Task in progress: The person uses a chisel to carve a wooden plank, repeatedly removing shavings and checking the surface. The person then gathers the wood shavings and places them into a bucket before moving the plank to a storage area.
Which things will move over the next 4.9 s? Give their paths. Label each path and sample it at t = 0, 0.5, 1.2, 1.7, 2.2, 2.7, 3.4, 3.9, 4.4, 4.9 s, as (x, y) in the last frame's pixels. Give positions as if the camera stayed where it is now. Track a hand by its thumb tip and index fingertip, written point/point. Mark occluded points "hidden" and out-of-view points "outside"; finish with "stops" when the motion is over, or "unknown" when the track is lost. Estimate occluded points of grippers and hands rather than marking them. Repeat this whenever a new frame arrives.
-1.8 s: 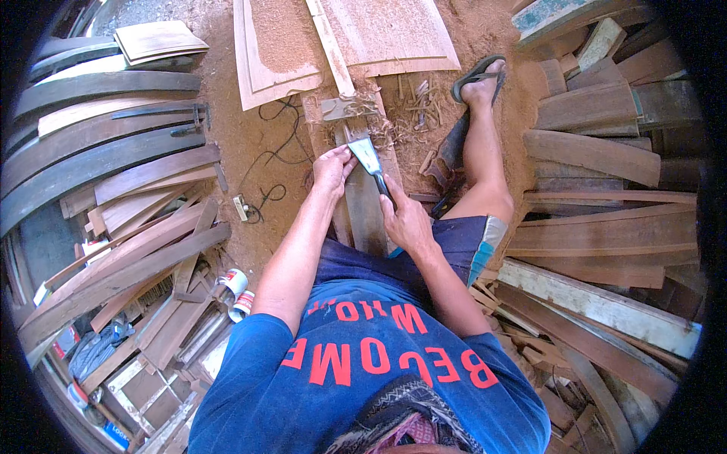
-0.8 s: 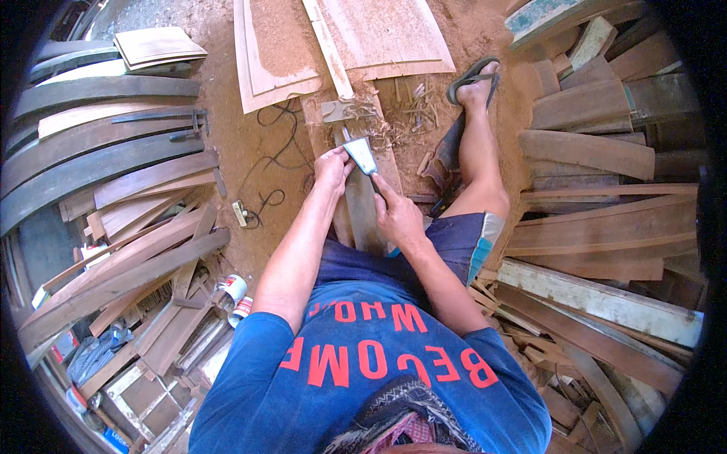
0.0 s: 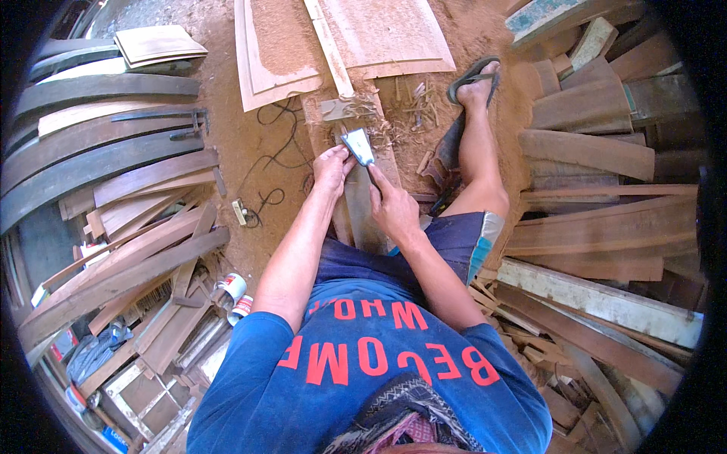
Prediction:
wide-blade chisel: (368, 163) (374, 166) (380, 154) (411, 159) (373, 166) (372, 164) (365, 160) (382, 160) (366, 155) (375, 173)
right hand: (373, 189)/(373, 168) (385, 190)/(385, 169) (383, 176)/(381, 180) (405, 178)/(406, 180) (379, 187)/(385, 185) (377, 184)/(384, 183) (365, 178)/(375, 179) (389, 175)/(390, 184) (366, 166)/(376, 166) (382, 186)/(389, 191)

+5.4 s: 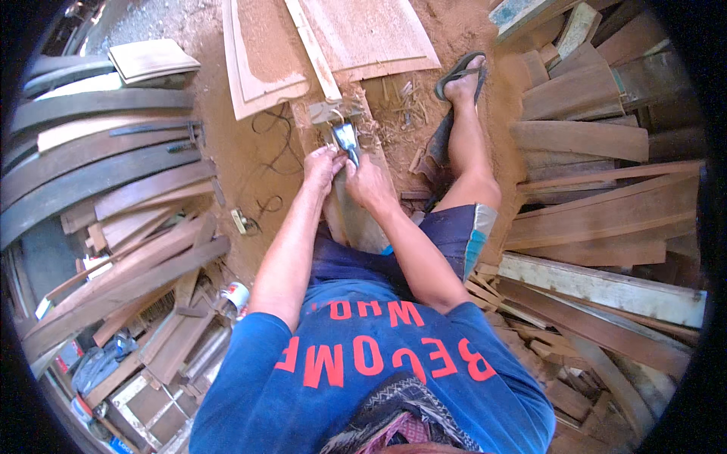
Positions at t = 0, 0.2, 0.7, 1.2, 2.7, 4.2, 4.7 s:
wide-blade chisel: (352, 155) (359, 148) (354, 158) (359, 170) (468, 144) (409, 158) (367, 167)
small wooden peg: hidden hidden hidden hidden hidden (335, 166) (339, 139)
left hand: (333, 145)/(340, 144) (333, 145)/(340, 142) (333, 148)/(342, 144) (332, 146)/(340, 144) (414, 158)/(401, 167) (335, 179)/(336, 177) (337, 147)/(339, 145)
right hand: (354, 167)/(363, 169) (363, 156)/(366, 165) (353, 168)/(363, 169) (363, 183)/(373, 183) (477, 149)/(459, 155) (406, 182)/(414, 177) (374, 186)/(378, 179)

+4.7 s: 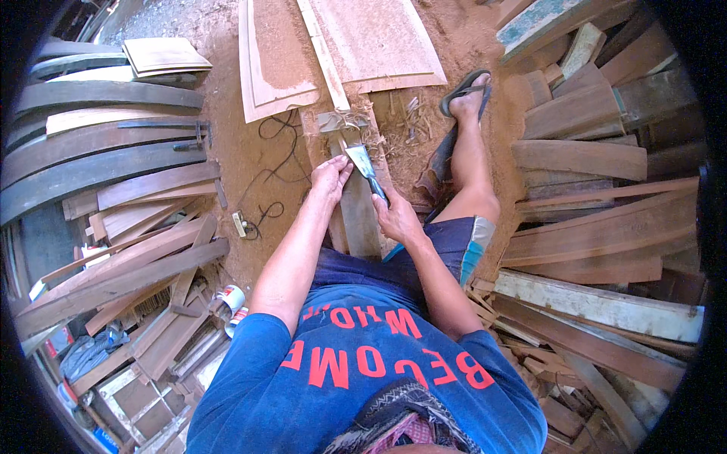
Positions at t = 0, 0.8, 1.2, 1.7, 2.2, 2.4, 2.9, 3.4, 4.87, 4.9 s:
wide-blade chisel: (370, 178) (364, 171) (380, 161) (369, 179) (363, 168) (362, 166) (375, 171) (359, 164) (371, 182) (370, 183)
right hand: (376, 197)/(381, 191) (362, 186)/(373, 182) (383, 174)/(383, 173) (376, 197)/(382, 192) (365, 185)/(373, 182) (361, 181)/(370, 175) (381, 187)/(385, 185) (361, 177)/(368, 173) (379, 197)/(384, 191) (378, 200)/(383, 195)

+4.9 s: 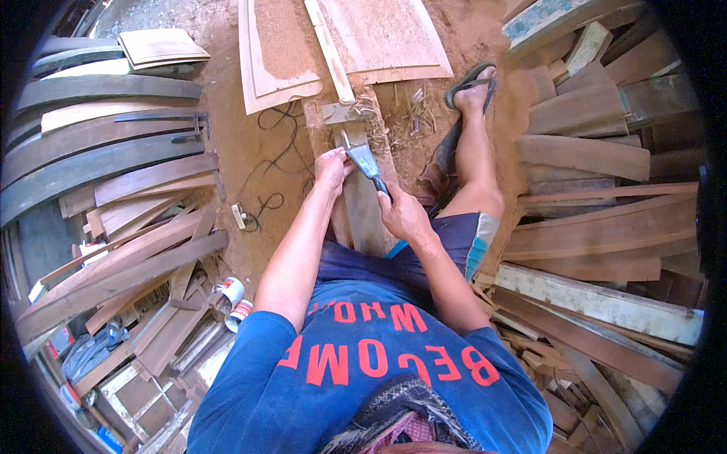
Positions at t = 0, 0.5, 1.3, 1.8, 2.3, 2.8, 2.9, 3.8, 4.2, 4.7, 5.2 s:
wide-blade chisel: (375, 177) (359, 158) (359, 157) (375, 171) (361, 156) (374, 167) (369, 170) (379, 153) (366, 176) (407, 153) (496, 151)
small wooden peg: (345, 142) (343, 144) (344, 147) (343, 141) (347, 147) (342, 142) (342, 139) (340, 142) (340, 140) (341, 165) (400, 135)
left hand: (343, 152)/(351, 147) (343, 155)/(347, 152) (347, 151)/(350, 147) (343, 151)/(351, 147) (345, 151)/(351, 148) (343, 150)/(350, 148) (343, 150)/(351, 147) (338, 152)/(348, 149) (340, 151)/(350, 147) (340, 180)/(344, 179) (398, 149)/(392, 146)
right hand: (383, 195)/(388, 189) (358, 172)/(366, 161) (360, 169)/(368, 158) (381, 186)/(384, 176) (360, 168)/(368, 161) (380, 183)/(383, 177) (375, 187)/(379, 178) (380, 171)/(380, 167) (371, 194)/(376, 183) (407, 172)/(404, 177) (495, 151)/(486, 149)

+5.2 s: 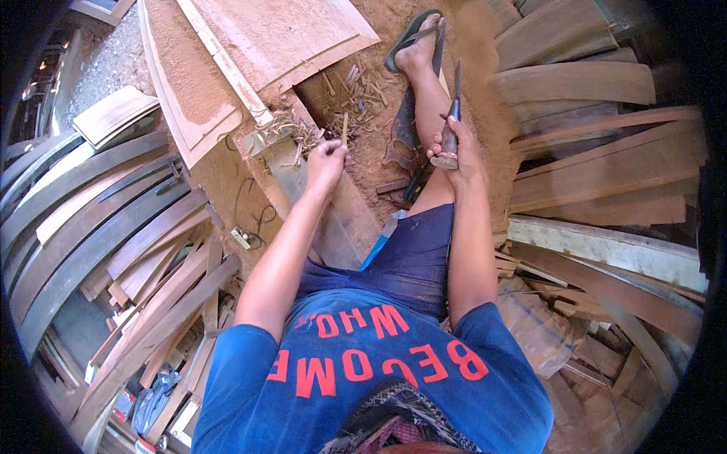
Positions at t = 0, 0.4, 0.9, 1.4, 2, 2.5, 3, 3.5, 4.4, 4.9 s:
wide-blade chisel: (453, 116) (477, 87) (551, 221) (574, 288) (615, 205) (589, 133) (596, 141) (568, 142) (557, 134) (557, 131)
hand saw with wooden handle: (406, 119) (406, 119) (406, 119) (406, 119) (406, 119) (420, 95) (410, 88) (435, 97) stops
left hand: (345, 145)/(341, 142) (372, 150)/(369, 142) (333, 233)/(334, 220) (306, 262)/(305, 250) (374, 185)/(373, 176) (385, 153)/(373, 152) (366, 130)/(356, 128) (392, 178)/(388, 174) (362, 155)/(334, 136) (366, 156)/(352, 136)
right hand: (451, 118)/(442, 116) (481, 122)/(473, 116) (549, 194)/(546, 186) (581, 232)/(580, 222) (556, 148)/(554, 142) (545, 148)/(543, 145) stops

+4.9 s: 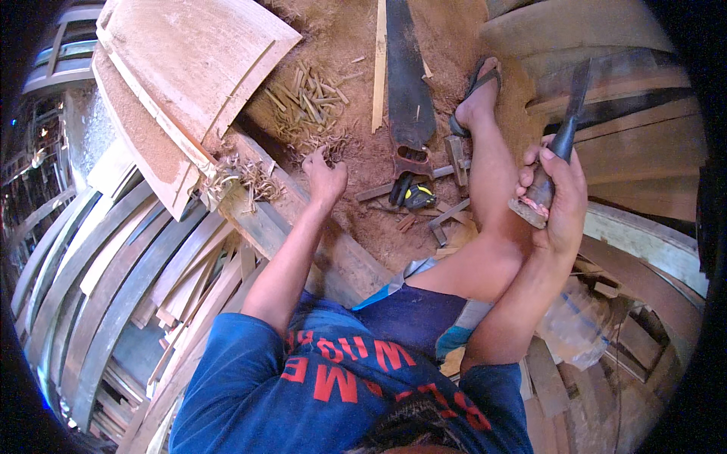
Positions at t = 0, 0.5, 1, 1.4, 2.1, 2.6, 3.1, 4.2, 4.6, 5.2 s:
wide-blade chisel: (562, 141) (307, 268) (235, 211) (235, 218) stops
bunch of wooden pegs: hidden hidden hidden hidden (352, 102) (359, 92) (351, 89) (364, 101) (349, 107) (368, 106)
left hand: (340, 164)/(322, 145) (231, 204)/(218, 213) (239, 202)/(231, 210) stops
right hand: (549, 149)/(547, 139) (405, 147)/(419, 138) (354, 154)/(365, 131) (348, 115)/(351, 102) (356, 107)/(362, 99) (359, 107)/(369, 103) (339, 99)/(351, 102) (357, 113)/(361, 114) (336, 115)/(348, 115) (357, 117)/(369, 120)

